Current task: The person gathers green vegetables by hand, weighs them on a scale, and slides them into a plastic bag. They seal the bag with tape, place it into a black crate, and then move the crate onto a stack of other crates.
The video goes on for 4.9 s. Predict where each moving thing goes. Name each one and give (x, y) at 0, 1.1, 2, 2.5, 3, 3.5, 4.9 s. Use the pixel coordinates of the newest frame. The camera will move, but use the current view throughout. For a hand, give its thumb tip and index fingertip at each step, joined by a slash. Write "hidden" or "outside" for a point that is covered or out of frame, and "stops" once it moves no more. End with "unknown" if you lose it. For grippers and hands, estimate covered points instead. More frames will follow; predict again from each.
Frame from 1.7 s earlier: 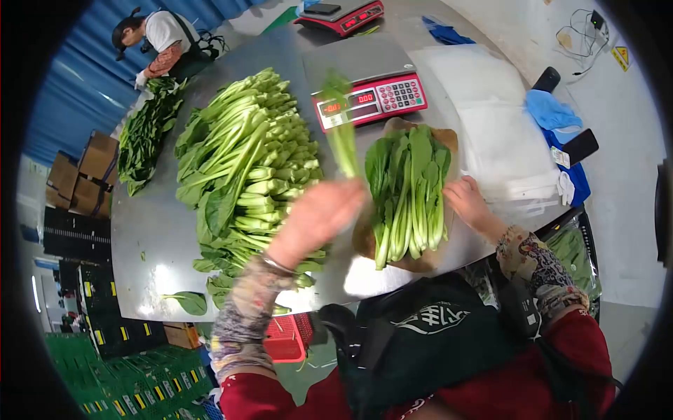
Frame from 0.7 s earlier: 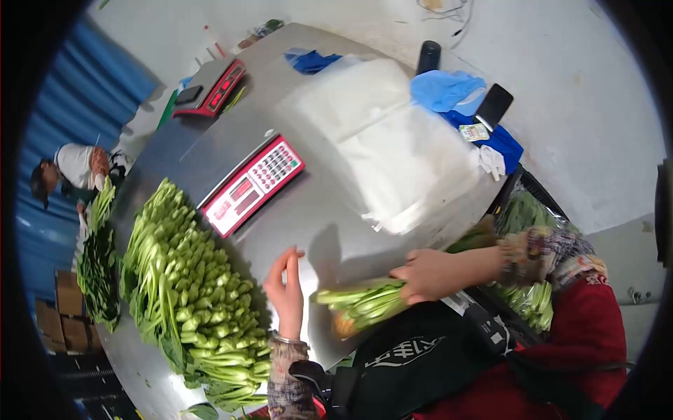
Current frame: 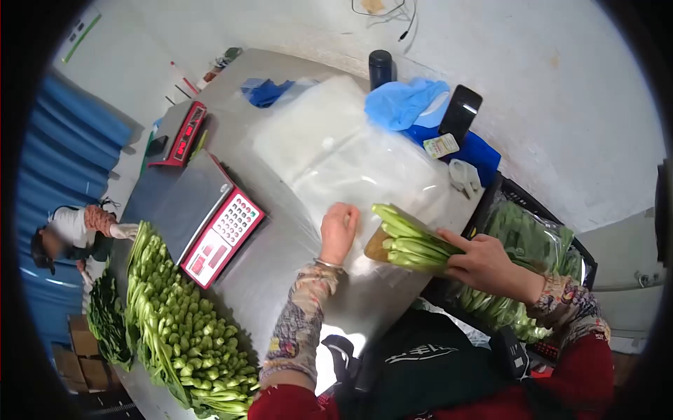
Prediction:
bunch of leafy greens: (431, 247) (304, 313) (178, 415) (202, 362) (229, 347) (287, 348) (317, 360)
brown translucent plastic sheet: (415, 252) (326, 285) (247, 306) (176, 258) (137, 158) (201, 210) (201, 210)
clear plastic bag: (368, 194) (340, 279) (272, 297) (236, 272) (308, 291) (320, 312) (334, 344)
left hand: (353, 211)/(353, 215) (369, 343)/(372, 327) (187, 386)/(200, 375) (229, 352)/(172, 340) (266, 356)/(263, 345) (366, 383)/(372, 379) (341, 412)/(322, 410)
right hand: (453, 274)/(458, 268) (324, 311)/(327, 302) (169, 399)/(176, 360) (81, 356)/(77, 329) (142, 253)/(141, 222) (290, 329)/(284, 320) (432, 352)/(412, 356)

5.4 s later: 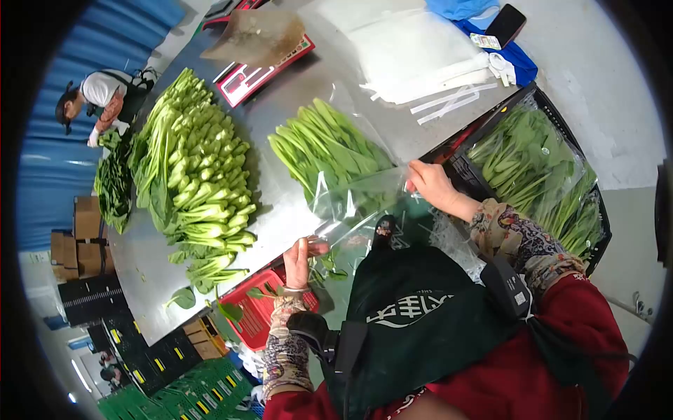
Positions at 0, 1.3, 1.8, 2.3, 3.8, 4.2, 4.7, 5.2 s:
bunch of leafy greens: (334, 160) (384, 150) (611, 204) (600, 211) hidden hidden hidden hidden
clear plastic bag: (339, 168) (383, 150) (604, 196) (592, 207) hidden hidden hidden hidden
black plastic crate: (531, 178) (531, 178) (531, 178) (531, 178) (533, 251) (462, 358) outside outside
left hand: (303, 241)/(315, 240) (330, 170)/(335, 149) (555, 212)/(554, 203) (592, 223)/(606, 213) (556, 219)/(559, 216) (520, 320)/(522, 318) outside/(450, 419) outside
right hand: (407, 171)/(410, 175) (438, 152)/(417, 120) (630, 247)/(626, 238) (561, 387)/(566, 371) (550, 308)/(544, 309) outside/(414, 419) outside outside

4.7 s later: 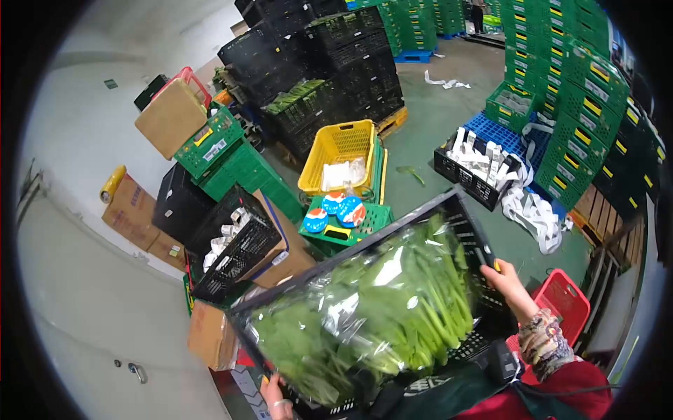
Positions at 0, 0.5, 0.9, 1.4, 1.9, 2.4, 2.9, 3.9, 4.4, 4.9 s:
black plastic crate: (368, 310) (450, 186) (441, 138) (375, 106) (327, 103) (301, 106) (311, 146) (297, 103) (290, 98) (293, 99)
left hand: (275, 373)/(275, 374) (364, 163)/(361, 166) (375, 132)/(374, 135) (324, 112)/(328, 116) (291, 116)/(300, 119) (273, 126)/(283, 128) (279, 121)/(289, 121) (241, 115)/(248, 119) (243, 104)/(241, 107) (251, 110)/(247, 118)
right hand: (482, 267)/(486, 275) (543, 192)/(544, 199) (514, 121)/(516, 123) (424, 74)/(427, 76) (356, 65)/(358, 64) (302, 63)/(306, 66) (280, 90)/(276, 92) (307, 53)/(304, 55) (311, 59)/(305, 57) (312, 61)/(312, 61)

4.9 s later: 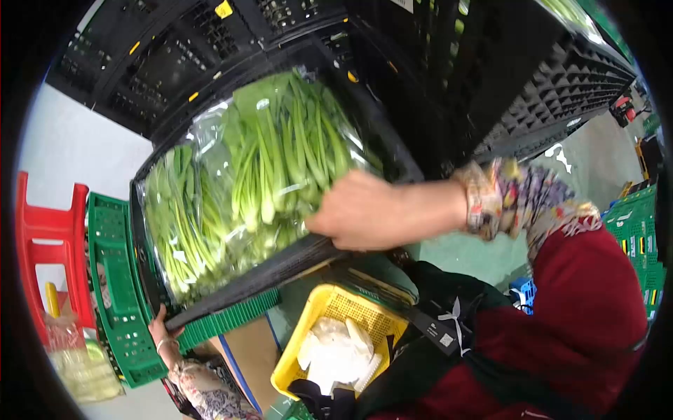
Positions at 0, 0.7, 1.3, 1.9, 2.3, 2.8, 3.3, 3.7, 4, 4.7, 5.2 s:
black plastic crate: (263, 189) (251, 189) (244, 186) (227, 245) (235, 239) (257, 276) hidden hidden hidden hidden hidden
left hand: (161, 304)/(161, 308) (151, 317)/(160, 316) (160, 296)/(147, 295) (235, 337)/(228, 327) (424, 419)/(424, 418) (471, 400)/(474, 394) outside outside outside outside outside
right hand: (338, 231)/(336, 224) (371, 224)/(362, 208) (369, 227)/(362, 216) (367, 228)/(367, 212) (368, 202)/(356, 183) (389, 253)/(375, 248) outside outside outside outside outside

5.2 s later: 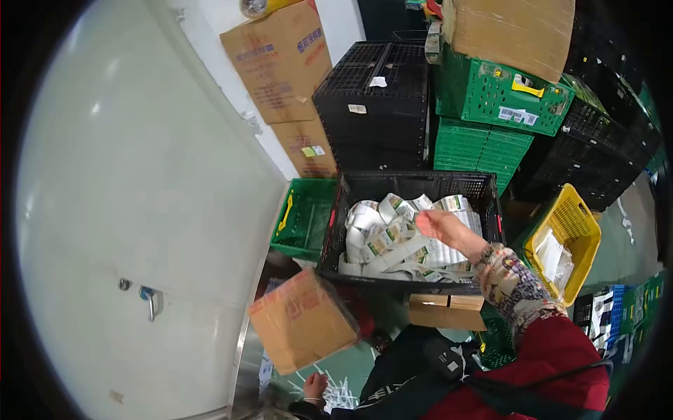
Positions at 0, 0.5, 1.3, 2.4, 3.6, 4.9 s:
black plastic crate: (375, 94) (375, 94) (381, 78) (358, 130) (324, 202) outside
left hand: (316, 373)/(318, 372) (328, 319)/(331, 319) (365, 100)/(371, 121) (319, 233)/(323, 232) (300, 268)/(291, 263) outside
right hand: (429, 211)/(421, 213) (437, 125)/(432, 132) (428, 101)/(418, 105) (404, 74)/(407, 71) (389, 95)/(391, 102) (234, 372)/(235, 368)

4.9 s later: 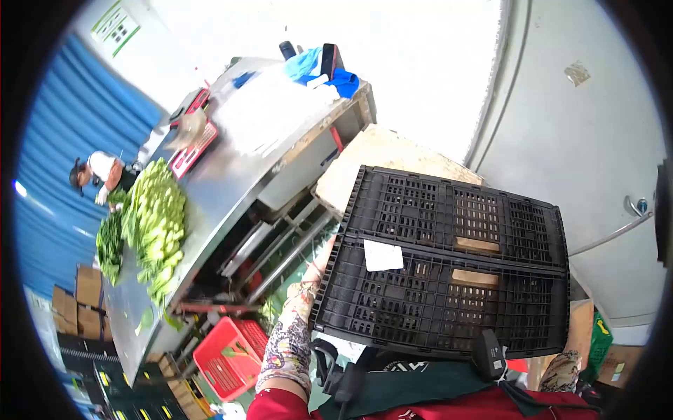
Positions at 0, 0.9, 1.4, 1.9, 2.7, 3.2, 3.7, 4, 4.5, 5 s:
black plastic crate: (447, 262) (401, 163) (406, 121) (394, 166) (275, 143) hidden hidden hidden hidden hidden
bunch of thick-stemmed leafy greens: hidden hidden hidden hidden (136, 244) (156, 275) (142, 265) (122, 236) (118, 229) (108, 172)
left hand: (336, 235)/(345, 234) (351, 176)/(348, 158) (407, 162)/(394, 162) (382, 192)/(388, 190) (176, 183)/(180, 181) (167, 279)/(172, 294) (152, 273)/(154, 274) (145, 236)/(146, 236) (136, 235)/(140, 230) (129, 174)/(132, 175)
right hand: (565, 306)/(561, 298) (412, 174)/(418, 171) (434, 85)/(432, 75) (407, 208)/(412, 206) (267, 129)/(263, 126) (141, 185)/(131, 190) (133, 208)/(132, 200) (145, 220)/(133, 212) (131, 226)/(135, 217) (129, 171)/(132, 165)

